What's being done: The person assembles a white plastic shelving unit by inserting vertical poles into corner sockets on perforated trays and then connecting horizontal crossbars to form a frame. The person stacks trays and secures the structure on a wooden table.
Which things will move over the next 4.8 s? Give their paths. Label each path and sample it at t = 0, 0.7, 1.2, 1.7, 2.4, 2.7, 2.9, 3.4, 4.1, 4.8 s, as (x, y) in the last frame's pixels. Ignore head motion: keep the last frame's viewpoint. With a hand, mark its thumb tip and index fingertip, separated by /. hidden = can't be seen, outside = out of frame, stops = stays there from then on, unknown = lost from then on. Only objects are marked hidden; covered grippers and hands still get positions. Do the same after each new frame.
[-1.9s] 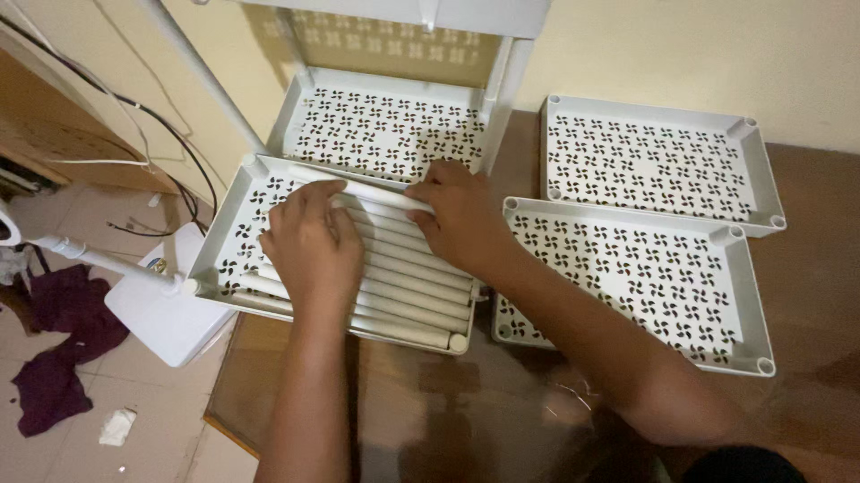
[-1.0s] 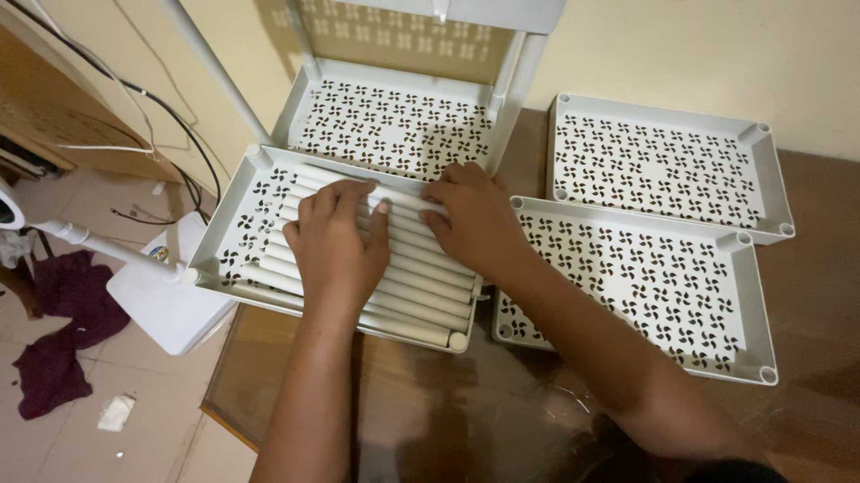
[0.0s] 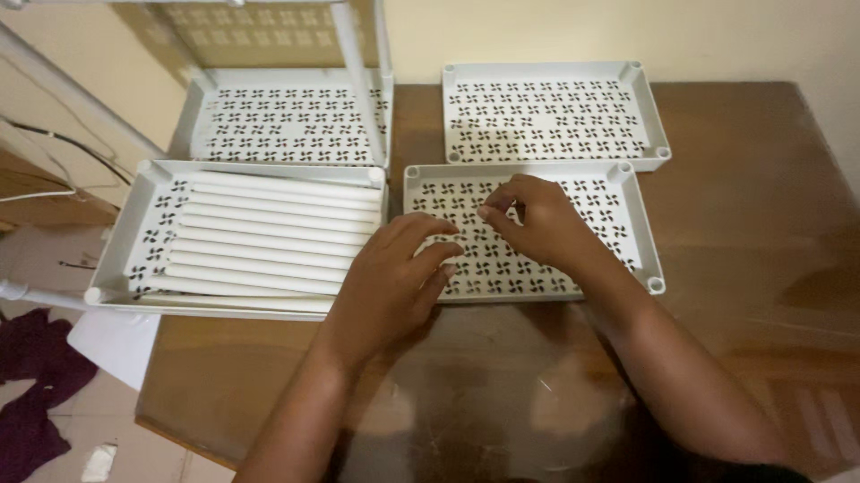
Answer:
white perforated tray: (548, 118) (548, 118) (543, 119) (559, 113) (536, 108) (549, 133) (566, 150) (557, 166) stops
white perforated tray: (529, 233) (527, 231) (527, 234) (531, 238) (537, 223) (542, 222) (549, 231) (550, 241) stops
left hand: (451, 270)/(455, 252) (496, 309)/(503, 272) (501, 308)/(508, 270) (498, 312)/(506, 276) (506, 277)/(508, 248) (517, 247)/(517, 228) (519, 245)/(516, 228) (463, 236)/(467, 192) (471, 236)/(473, 212) (477, 238)/(472, 212)
right hand: (482, 215)/(487, 209) (581, 175)/(583, 169) (628, 178)/(624, 161) (648, 156)/(654, 148) (648, 170)/(654, 161) (660, 199)/(667, 192) (665, 218)/(673, 209) (648, 228)/(656, 218) (638, 241)/(645, 232) (637, 233)/(649, 226)

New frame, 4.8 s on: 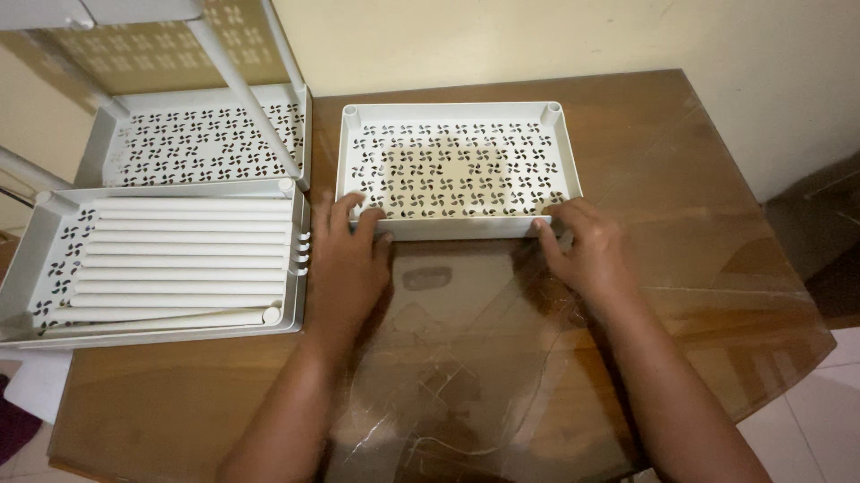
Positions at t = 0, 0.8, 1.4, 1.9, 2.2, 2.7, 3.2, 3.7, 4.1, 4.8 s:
nested white trays filled with poles: (159, 262) (159, 262) (159, 262) (159, 262) (151, 261) (176, 247) (162, 259) (240, 225) (400, 159) (464, 115)
left hand: (389, 240)/(381, 215) (432, 257)/(423, 208) (328, 272)/(316, 238) (76, 301)/(11, 293) (23, 304)/outside (5, 296)/(52, 286) outside/(16, 314) (64, 294)/(58, 285) (247, 201)/(240, 215) (351, 140)/(341, 160)
right hand: (538, 220)/(548, 213) (453, 247)/(450, 207) (324, 264)/(339, 251) (287, 275)/(308, 279) (275, 273)/(304, 269) (284, 271)/(300, 282) (295, 269)/(305, 266) (428, 228)/(415, 229) (578, 170)/(551, 170) (611, 127)/(589, 126)

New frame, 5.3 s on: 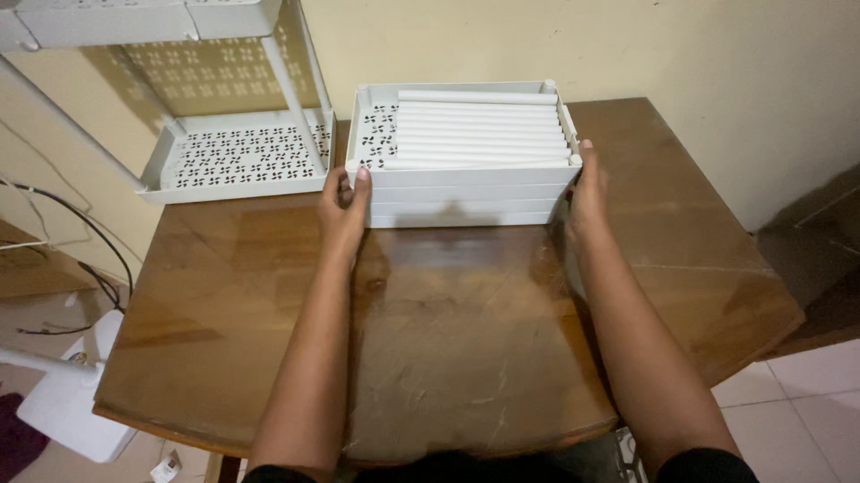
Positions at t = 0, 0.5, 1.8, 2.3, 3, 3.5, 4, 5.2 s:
white perforated tray: (461, 208) (466, 205) (461, 203) (465, 205) (462, 204) (462, 206) (468, 205) (542, 167)
white perforated tray: (461, 220) (460, 222) (452, 221) (458, 219) (457, 216) (458, 216) (465, 213) (540, 170)
nested white trays filled with poles: (461, 140) (468, 135) (464, 135) (467, 135) (464, 135) (463, 137) (468, 136) (552, 106)
left hand: (367, 173)/(357, 172) (379, 191)/(358, 171) (393, 203)/(359, 171) (382, 204)/(357, 177) (384, 205)/(359, 179) (378, 200)/(356, 180) (387, 203)/(363, 186) (465, 167)/(457, 147)
right hand: (588, 145)/(569, 148) (604, 156)/(575, 151) (576, 154)/(569, 156) (597, 158)/(611, 153) (560, 174)/(574, 159) (563, 175)/(587, 155) (568, 170)/(593, 150) (652, 119)/(649, 126)

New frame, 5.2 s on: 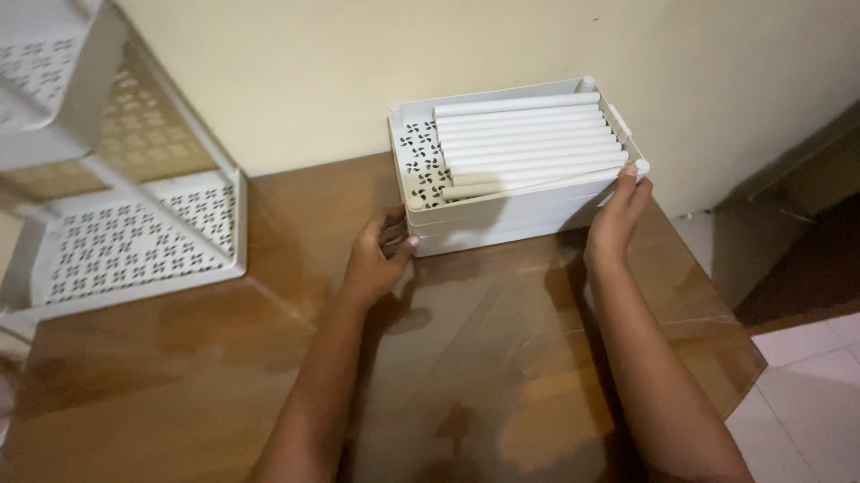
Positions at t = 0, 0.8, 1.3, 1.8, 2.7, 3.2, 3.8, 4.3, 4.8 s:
white perforated tray: (508, 225) (528, 193) (527, 195) (554, 191) stops
white perforated tray: (505, 237) (525, 205) (524, 206) (551, 203) stops
nested white trays filled with poles: (513, 153) (535, 119) (538, 119) (554, 120) stops
white tiered shelving unit: (101, 161) (101, 161) (101, 161) (101, 161) (101, 161) (101, 161) (101, 161) (101, 161) (34, 174)
left hand: (415, 240)/(404, 213) (478, 220)/(439, 174) (459, 224)/(440, 186) (397, 299)/(401, 278) (402, 316)/(396, 301) (398, 320)/(395, 305) (291, 333)/(289, 311) (191, 342)/(187, 319) (186, 301)/(175, 277)
right hand: (633, 169)/(628, 166) (629, 149)/(650, 156) (564, 182)/(602, 161) (452, 248)/(454, 227) (416, 303)/(412, 294) (420, 297)/(419, 294) (364, 305)/(365, 299) (246, 290)/(248, 256) (203, 269)/(202, 246)

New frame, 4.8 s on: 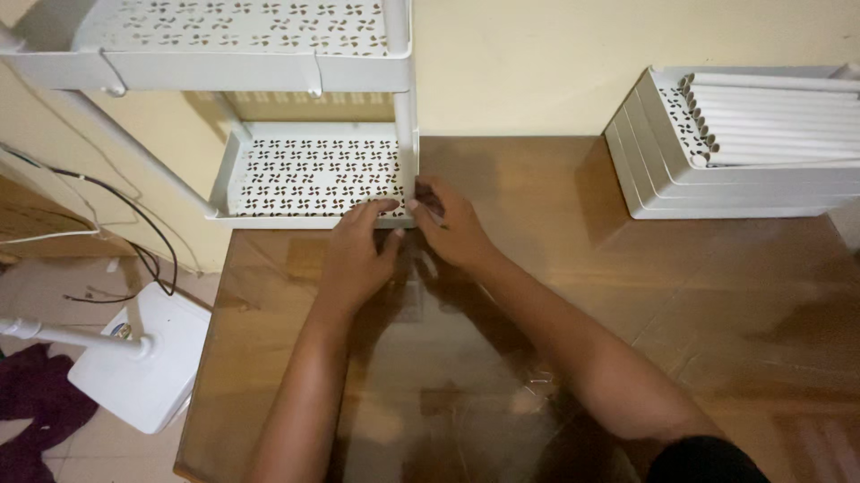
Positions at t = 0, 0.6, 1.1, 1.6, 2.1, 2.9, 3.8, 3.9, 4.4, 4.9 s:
white tiered shelving unit: (269, 87) (284, 98) (290, 99) (323, 119) (376, 142) (468, 193) (452, 186) (449, 180) (419, 160) (405, 158)
left hand: (398, 231)/(393, 207) (408, 224)/(408, 202) (416, 231)/(409, 203) (431, 231)/(432, 211) (464, 261)/(476, 240) (498, 333)/(524, 318) (517, 308)/(514, 287) (515, 295)/(513, 282) (490, 249)/(489, 256) (492, 248)/(490, 251)
right hand: (412, 205)/(411, 184) (415, 196)/(414, 185) (411, 186)/(411, 181) (440, 194)/(437, 197) (512, 214)/(513, 210) (617, 285)/(614, 305) (594, 261)/(600, 290) (591, 255)/(597, 283) (575, 226)/(581, 256) (573, 226)/(582, 256)

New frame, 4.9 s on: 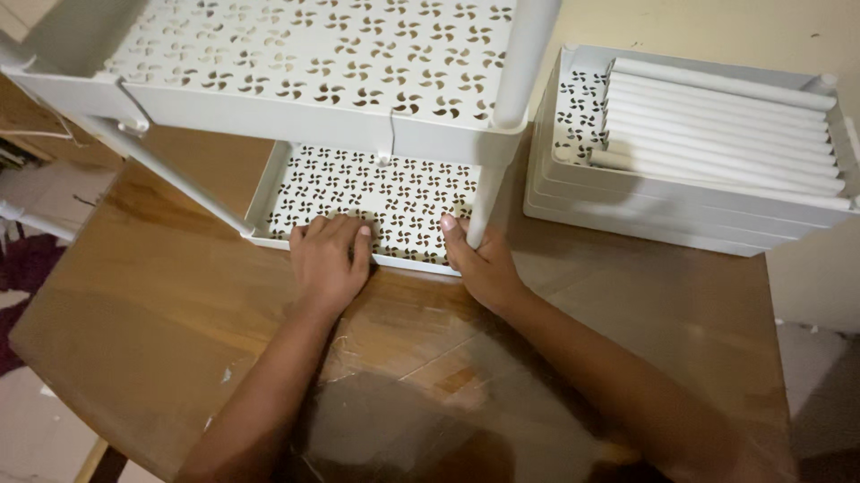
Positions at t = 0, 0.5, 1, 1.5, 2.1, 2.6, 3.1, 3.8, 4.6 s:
white tiered shelving unit: (329, 121) (347, 120) (358, 134) (379, 149) (388, 150) (378, 139) (375, 142) (367, 148) (366, 150)
left hand: (364, 230)/(368, 233) (373, 257)/(375, 248) (368, 277)/(367, 253) (359, 280)/(363, 265) (372, 272)/(369, 263) (363, 271)/(368, 263) (349, 267)/(358, 258) (345, 287)/(349, 280) (340, 278)/(340, 284)
right hand: (449, 222)/(458, 257) (459, 219)/(459, 253) (477, 224)/(476, 266) (489, 234)/(493, 263) (494, 238)/(493, 275) (494, 228)/(498, 267) (487, 242)/(488, 272) (481, 250)/(491, 286) (488, 249)/(482, 284)

